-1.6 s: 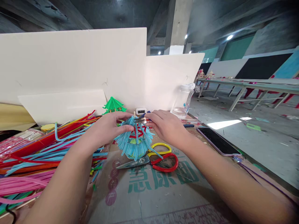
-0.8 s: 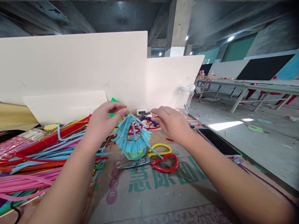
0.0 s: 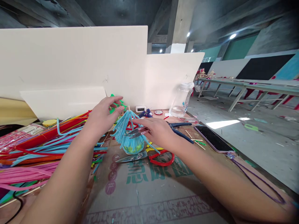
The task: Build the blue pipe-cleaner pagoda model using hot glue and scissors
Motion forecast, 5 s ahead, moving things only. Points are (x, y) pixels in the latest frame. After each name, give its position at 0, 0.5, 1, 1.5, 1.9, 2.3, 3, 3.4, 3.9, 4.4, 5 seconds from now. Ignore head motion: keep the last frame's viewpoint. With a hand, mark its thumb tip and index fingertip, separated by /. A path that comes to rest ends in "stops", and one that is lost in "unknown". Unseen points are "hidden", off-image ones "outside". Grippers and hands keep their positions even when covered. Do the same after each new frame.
small thread snips: (136, 133) (141, 122) (149, 119) (146, 120) (171, 100) (174, 101) (160, 108) (162, 107) (146, 120) stops
left hand: (124, 107)/(124, 100) (133, 112)/(134, 110) (132, 113)/(134, 112) (133, 113)/(134, 114) (130, 107)/(131, 108) (143, 121)/(146, 117) (144, 128)/(141, 133) (104, 100)/(111, 106) (131, 114)/(128, 109) (135, 116)/(131, 112) (135, 116)/(131, 112)
right hand: (145, 129)/(133, 121) (148, 122)/(143, 123) (150, 118)/(148, 117) (145, 123)/(147, 126) (157, 106)/(156, 115) (155, 111)/(159, 115) (143, 116)/(147, 119) (151, 112)/(151, 114) (143, 125)/(142, 124) (144, 121)/(145, 123) (146, 124)/(146, 128)

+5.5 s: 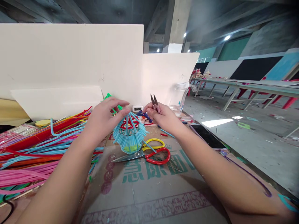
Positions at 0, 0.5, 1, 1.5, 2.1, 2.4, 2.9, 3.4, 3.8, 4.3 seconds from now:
blue pipe-cleaner pagoda: (130, 132) (131, 133) (131, 133) (131, 133) (131, 133) (131, 133) (125, 131) stops
small thread snips: (155, 105) (157, 107) (171, 96) hidden hidden hidden (155, 133) hidden hidden hidden
short blue pipe-cleaner piece: (151, 147) (151, 147) (151, 147) (151, 147) (151, 147) (151, 147) (151, 147) (141, 137) (143, 139) (139, 142)
left hand: (131, 109)/(129, 105) (144, 119)/(143, 113) (69, 78)/(81, 94) (78, 93)/(78, 111) (95, 106)/(102, 105) (122, 108)/(124, 106) (124, 110)/(125, 109) (121, 108)/(122, 110) (120, 107)/(121, 112) (123, 118)/(125, 112)
right hand: (146, 110)/(144, 112) (141, 110)/(143, 106) (152, 100)/(151, 100) unknown

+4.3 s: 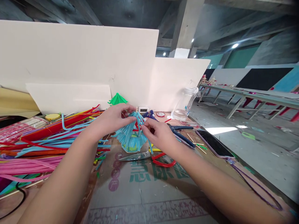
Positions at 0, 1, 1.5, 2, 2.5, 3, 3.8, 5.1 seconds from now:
short blue pipe-cleaner piece: (149, 143) (145, 142) (137, 127) (133, 130) (133, 144) (132, 130) (135, 128) (135, 127)
right hand: (142, 126)/(145, 132) (143, 127)/(144, 130) (136, 129)/(139, 133) (133, 132)/(129, 141) (133, 131)/(131, 142) (130, 134)/(130, 143) (133, 135)/(131, 133) (135, 135)/(136, 140)

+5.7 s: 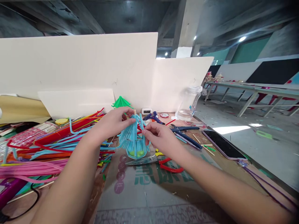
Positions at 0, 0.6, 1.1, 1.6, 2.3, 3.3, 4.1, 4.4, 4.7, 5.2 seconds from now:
short blue pipe-cleaner piece: (142, 126) (133, 110) (139, 123) (143, 138) (141, 133) (134, 134) hidden hidden hidden hidden
right hand: (142, 131)/(143, 137) (134, 115)/(136, 121) (140, 128)/(144, 135) (142, 135)/(145, 141) (141, 134)/(143, 139) (131, 148)/(137, 133) (139, 143)/(136, 128) (138, 143)/(135, 133) stops

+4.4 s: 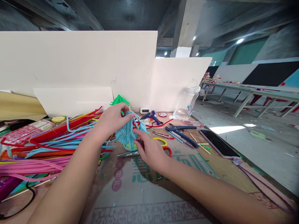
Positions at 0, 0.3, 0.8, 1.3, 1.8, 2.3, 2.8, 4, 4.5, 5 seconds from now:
blue pipe-cleaner pagoda: (130, 132) (130, 132) (130, 132) (130, 131) (131, 131) (131, 132) (132, 132) (142, 136) stops
left hand: (134, 113)/(129, 114) (134, 114)/(129, 113) (134, 114)/(130, 114) (133, 116)/(129, 115) (133, 116)/(130, 114) (130, 116)/(129, 114) (131, 115)/(130, 113) (140, 126)/(143, 119) stops
right hand: (136, 142)/(133, 132) (136, 143)/(133, 131) (135, 143)/(132, 130) (134, 144)/(132, 131) (135, 145)/(131, 132) (135, 143)/(131, 131) (135, 144)/(130, 133) (144, 124)/(143, 129) (144, 124)/(142, 128) (143, 125)/(144, 130)

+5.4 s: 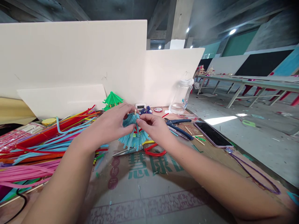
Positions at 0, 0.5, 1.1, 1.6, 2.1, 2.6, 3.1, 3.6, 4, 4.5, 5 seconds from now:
blue pipe-cleaner pagoda: (135, 133) (134, 130) (131, 127) (132, 126) (132, 126) (128, 125) stops
dark blue hot glue gun: (146, 111) (146, 111) (146, 111) (146, 110) (153, 102) (152, 99) (144, 107) (147, 108) stops
left hand: (133, 124)/(136, 115) (134, 120)/(135, 113) (133, 118)/(127, 104) (128, 118)/(125, 109) (124, 113)/(122, 108) (114, 103)/(114, 101) (126, 107)/(126, 112) (125, 108)/(124, 113) stops
right hand: (136, 120)/(136, 125) (139, 117)/(138, 122) (159, 121)/(159, 117) (148, 117)/(149, 114) (151, 109)/(153, 109) (152, 111)/(152, 111) (148, 118)/(147, 119) (147, 117)/(148, 118) (147, 117)/(149, 118) (146, 117)/(148, 117) (145, 119)/(146, 116)

